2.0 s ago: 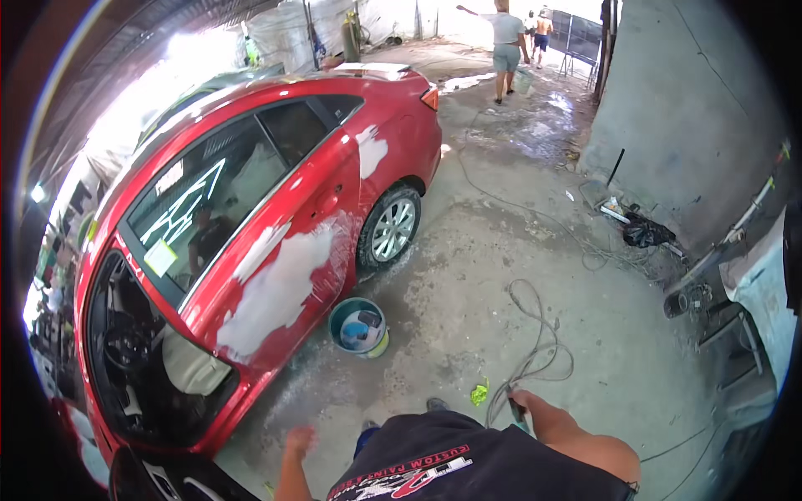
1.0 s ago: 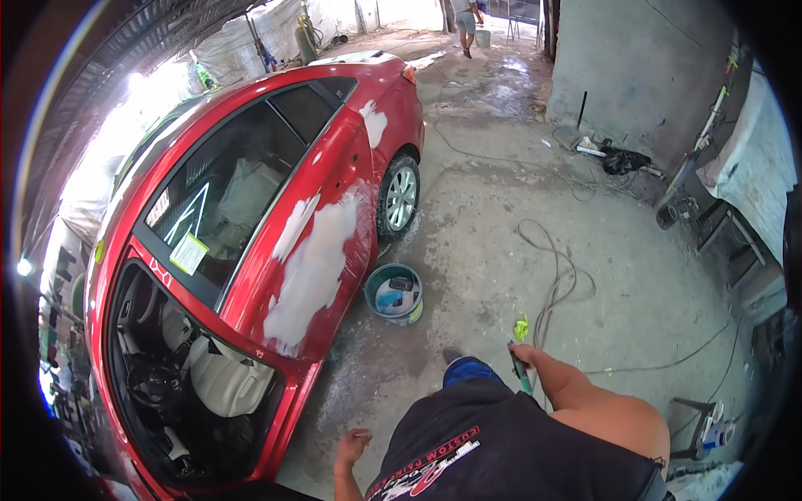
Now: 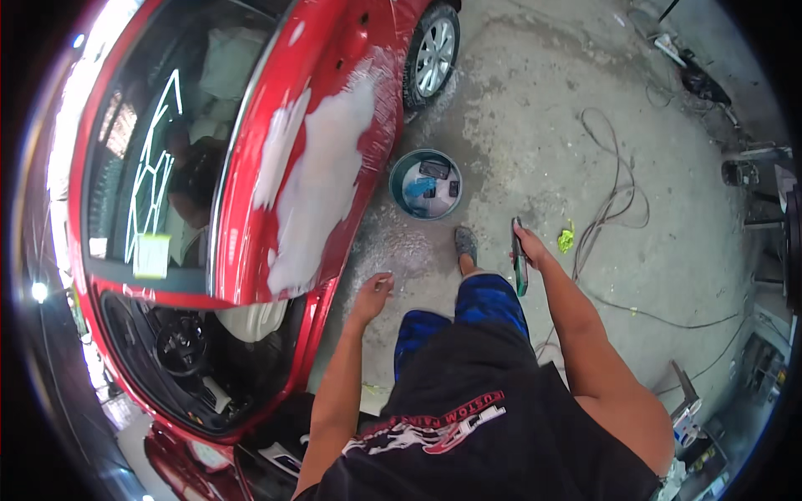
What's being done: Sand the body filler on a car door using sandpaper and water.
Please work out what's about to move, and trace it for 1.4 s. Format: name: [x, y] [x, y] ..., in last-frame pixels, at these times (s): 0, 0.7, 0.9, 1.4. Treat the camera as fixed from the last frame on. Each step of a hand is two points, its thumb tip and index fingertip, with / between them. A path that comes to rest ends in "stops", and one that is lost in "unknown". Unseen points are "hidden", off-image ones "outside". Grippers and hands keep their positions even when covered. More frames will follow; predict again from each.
long dark sanding block: [519, 258] [523, 307] [496, 251] [425, 210]
left hand: [391, 282]/[390, 278] [419, 207]/[418, 192] [421, 205]/[419, 198] [404, 191]/[407, 200]
right hand: [513, 227]/[514, 234] [519, 286]/[529, 283] [490, 236]/[500, 225] [434, 187]/[435, 178]

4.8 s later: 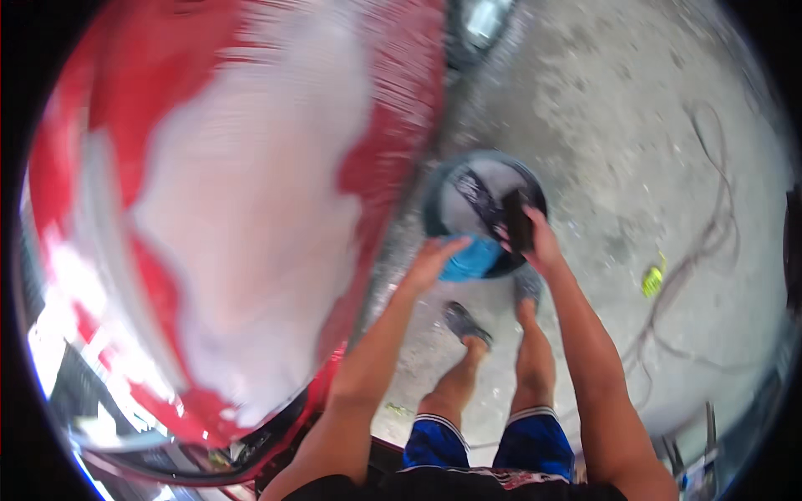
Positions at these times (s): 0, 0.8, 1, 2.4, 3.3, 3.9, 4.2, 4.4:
blue cloth: [469, 257] [100, 132] [161, 271] [67, 175] [73, 213] [72, 222] stops
short black sanding block with sandpaper: [518, 220] [528, 298] [505, 319] [182, 248] [167, 203] [155, 240] [146, 210] [163, 60]
left hand: [462, 244]/[463, 246] [136, 168]/[134, 84] [191, 304]/[175, 267] [108, 213]/[80, 164] [109, 232]/[86, 196] [109, 240]/[84, 206] unknown
right hand: [523, 205]/[503, 212] [536, 279]/[523, 279] [515, 302]/[500, 290] [157, 265]/[203, 202] [140, 210]/[187, 145] [115, 218]/[172, 141] [104, 188]/[166, 111] [113, 84]/[205, 18]

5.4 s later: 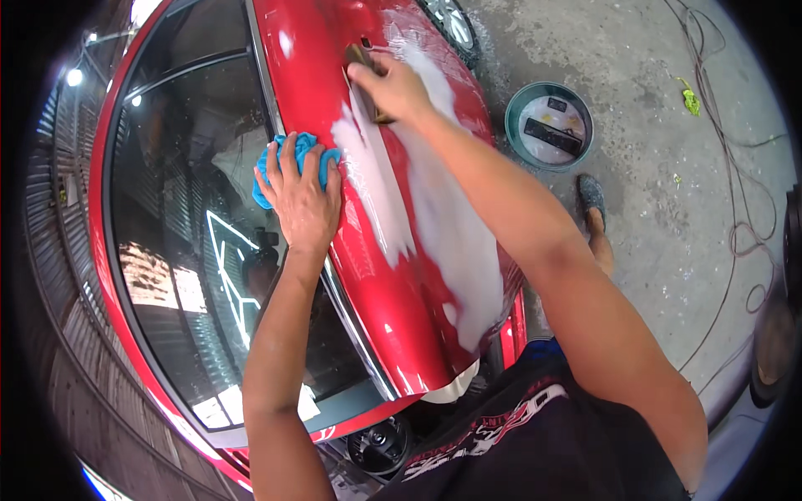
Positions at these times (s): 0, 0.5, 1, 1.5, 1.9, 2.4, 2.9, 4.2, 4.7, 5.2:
blue cloth: [294, 167] [287, 168] [292, 144] [287, 159] [287, 156] [294, 147] [291, 166] [293, 157] [288, 170] [286, 179]
short black sanding block with sandpaper: [367, 81] [404, 240] [404, 148] [417, 260] [416, 258] [394, 130] [374, 124] [392, 160] [390, 202] [376, 184]
left hand: [329, 168]/[317, 151] [326, 160]/[311, 142] [333, 139]/[318, 120] [326, 147]/[311, 129] [327, 148]/[311, 129] [333, 143]/[318, 124] [334, 159]/[319, 141] [332, 148]/[315, 132] [326, 162]/[311, 147] [323, 171]/[308, 156]
right hand: [348, 89]/[361, 80] [385, 207]/[396, 178] [392, 162]/[399, 143] [399, 240]/[409, 208] [401, 244]/[411, 213] [380, 139]/[390, 122] [367, 118]/[373, 105] [383, 163]/[388, 147] [373, 190]/[384, 161] [356, 153]/[372, 135]

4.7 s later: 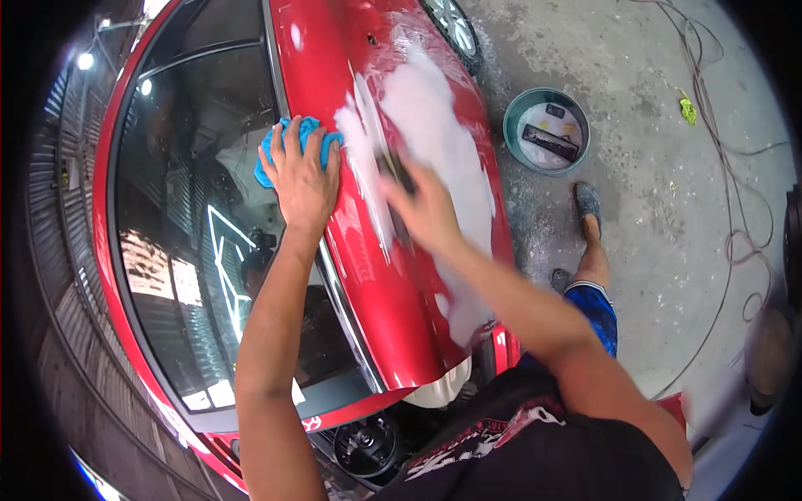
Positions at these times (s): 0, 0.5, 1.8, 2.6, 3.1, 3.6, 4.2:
blue cloth: [297, 149] [294, 157] [297, 160] [296, 152] [298, 137] [306, 129] [295, 159]
short black sanding block with sandpaper: [396, 188] [384, 170] [369, 120] [408, 238] [405, 185] [391, 89] [391, 156]
left hand: [335, 144]/[322, 128] [332, 152]/[318, 137] [335, 153]/[323, 136] [336, 146]/[323, 129] [336, 130]/[323, 113] [342, 128]/[328, 111] [342, 151]/[329, 140]
right hand: [380, 174]/[393, 147] [366, 137]/[382, 121] [353, 99]/[373, 89] [387, 200]/[402, 171] [390, 176]/[402, 150] [375, 95]/[390, 92] [380, 139]/[389, 123]

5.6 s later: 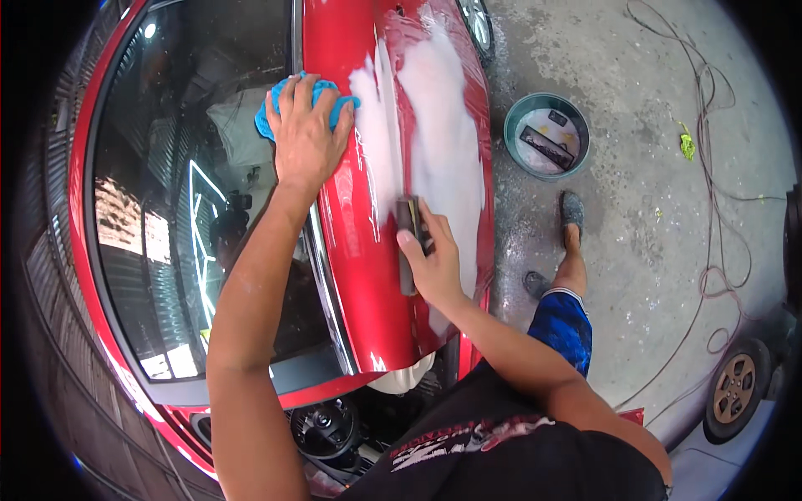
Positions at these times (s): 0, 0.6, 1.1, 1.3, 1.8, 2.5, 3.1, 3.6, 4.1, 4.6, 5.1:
blue cloth: [303, 106] [315, 96] [317, 96] [303, 113] [307, 100] [307, 97] [321, 90] [311, 103] [313, 103] [373, 224] [325, 9]
short black sanding block with sandpaper: [411, 240] [402, 50] [409, 26] [396, 174] [404, 238] [402, 257] [406, 32] [391, 38] [392, 40] [493, 232] [563, 242]
left hand: [349, 105]/[336, 90] [358, 99]/[344, 85] [359, 99]/[346, 85] [342, 114]/[330, 100] [346, 103]/[333, 88] [348, 94]/[335, 79] [358, 97]/[345, 82] [351, 107]/[339, 93] [357, 108]/[340, 85] [403, 244]/[404, 223] [378, 41]/[382, 15]
right hand: [398, 210]/[410, 183] [394, 43]/[404, 48] [395, 21]/[402, 29] [380, 151]/[398, 131] [385, 216]/[415, 183] [385, 229]/[420, 192] [380, 24]/[404, 27] [382, 34]/[396, 38] [382, 40]/[404, 32] [491, 219]/[499, 203] [560, 226]/[561, 218]

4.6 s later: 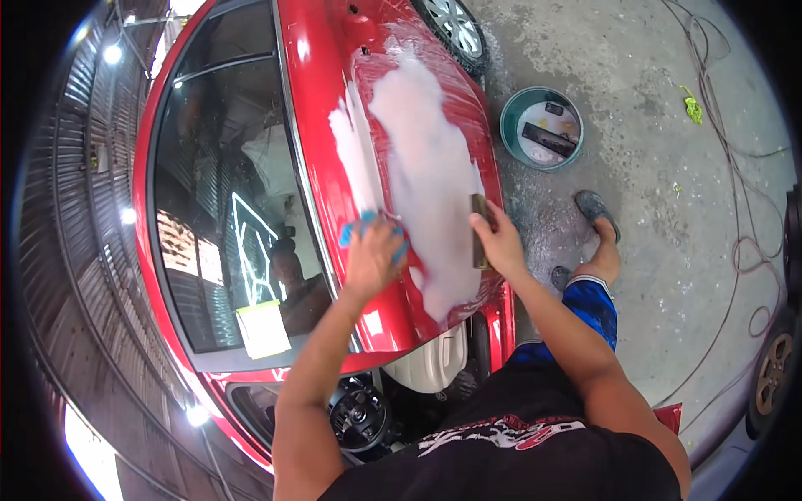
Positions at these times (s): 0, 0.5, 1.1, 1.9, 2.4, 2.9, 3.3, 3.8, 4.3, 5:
blue cloth: [372, 234] [306, 68] [306, 193] [546, 151] [560, 167] [320, 175] [339, 180] [344, 169] [322, 190] [323, 182]
short black sanding block with sandpaper: [481, 229] [557, 230] [544, 221] [551, 264] [557, 255] [537, 251] [388, 165] [346, 201] [334, 216] [333, 212]
left hand: [401, 249]/[397, 231] [355, 84]/[354, 61] [353, 218]/[360, 180] [544, 160]/[537, 155] [560, 168]/[553, 167] [328, 194]/[321, 153] [362, 187]/[352, 181] [337, 187]/[333, 181] [342, 207]/[310, 200] [325, 194]/[324, 192]
right hand: [474, 217]/[486, 202] [549, 215]/[554, 208] [536, 205]/[540, 199] [541, 250]/[550, 254] [551, 241]/[555, 243] [531, 241]/[529, 238] [384, 175]/[389, 144] [387, 133]/[400, 112] [375, 138]/[391, 109] [335, 217]/[339, 207]

